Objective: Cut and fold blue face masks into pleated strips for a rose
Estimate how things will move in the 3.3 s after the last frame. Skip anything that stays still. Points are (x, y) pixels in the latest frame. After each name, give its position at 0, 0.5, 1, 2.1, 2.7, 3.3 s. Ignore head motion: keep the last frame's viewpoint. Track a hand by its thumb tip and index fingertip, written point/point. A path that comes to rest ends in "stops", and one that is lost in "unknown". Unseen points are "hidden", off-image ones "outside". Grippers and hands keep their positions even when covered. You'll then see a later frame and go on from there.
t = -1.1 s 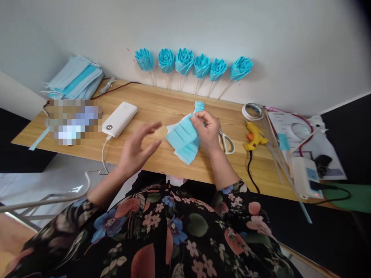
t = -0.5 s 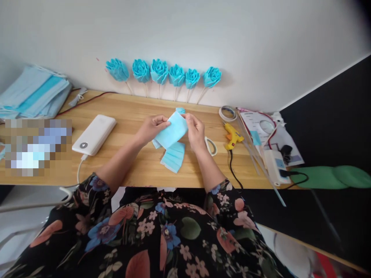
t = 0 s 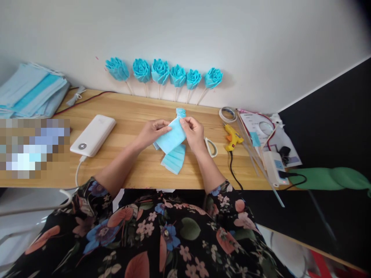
right hand: (180, 120)/(181, 125) (189, 115)/(188, 122) (176, 125)/(177, 127) (176, 123)/(175, 124) (177, 122)/(178, 127) (177, 123)/(179, 130)

